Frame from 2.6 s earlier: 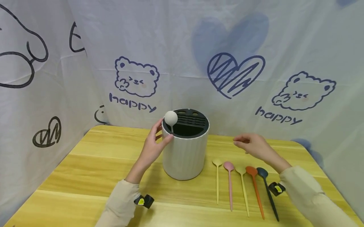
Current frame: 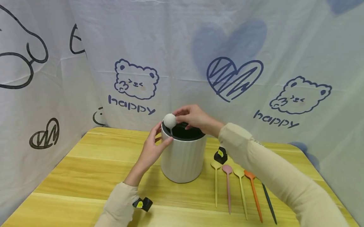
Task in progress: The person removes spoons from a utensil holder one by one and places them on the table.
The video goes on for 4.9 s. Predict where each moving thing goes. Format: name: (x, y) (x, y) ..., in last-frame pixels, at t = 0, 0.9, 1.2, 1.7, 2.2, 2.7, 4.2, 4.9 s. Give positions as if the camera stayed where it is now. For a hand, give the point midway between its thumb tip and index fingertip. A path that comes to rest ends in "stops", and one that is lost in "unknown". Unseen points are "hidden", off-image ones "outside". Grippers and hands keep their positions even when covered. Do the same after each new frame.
white plastic spoon: (171, 124) (170, 125) (170, 125) (171, 120) (178, 115) (183, 113) (200, 105) (208, 126)
right hand: (173, 117) (171, 121) (171, 120) (173, 112) (179, 103) (186, 99) (204, 84) (208, 106)

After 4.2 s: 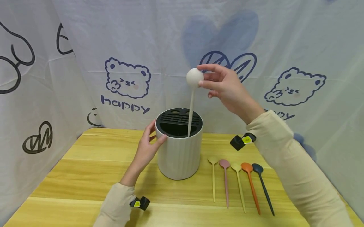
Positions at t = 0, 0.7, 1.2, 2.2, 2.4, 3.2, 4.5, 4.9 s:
white plastic spoon: (192, 101) (202, 122) (210, 135) (232, 162) (236, 164) (256, 171) (277, 180) (277, 182)
right hand: (195, 79) (201, 102) (209, 114) (224, 139) (227, 143) (243, 149) (262, 160) (263, 162)

